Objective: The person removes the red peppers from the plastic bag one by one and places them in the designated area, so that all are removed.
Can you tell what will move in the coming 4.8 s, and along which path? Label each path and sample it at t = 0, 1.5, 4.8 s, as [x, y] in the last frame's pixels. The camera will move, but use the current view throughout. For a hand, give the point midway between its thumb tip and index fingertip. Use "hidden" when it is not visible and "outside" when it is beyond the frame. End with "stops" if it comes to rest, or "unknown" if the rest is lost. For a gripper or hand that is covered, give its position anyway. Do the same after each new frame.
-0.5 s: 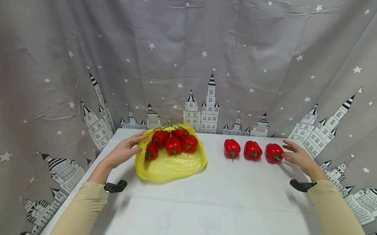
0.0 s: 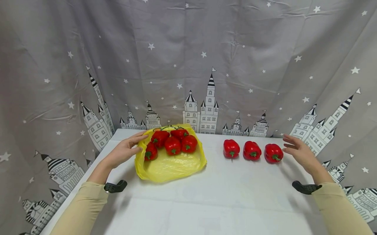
right hand: [272, 140] [210, 149] unknown

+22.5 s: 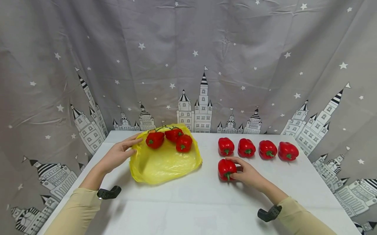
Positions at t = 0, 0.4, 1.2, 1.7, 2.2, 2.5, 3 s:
right hand: [217, 166] [218, 167] [218, 166] [219, 165] [227, 158] [221, 153] [199, 151]

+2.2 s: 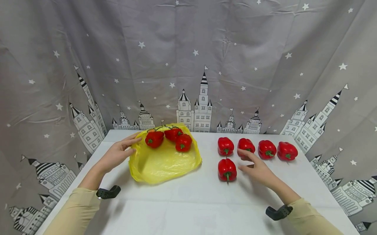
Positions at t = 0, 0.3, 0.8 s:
right hand: [227, 158] [221, 153] [199, 151]

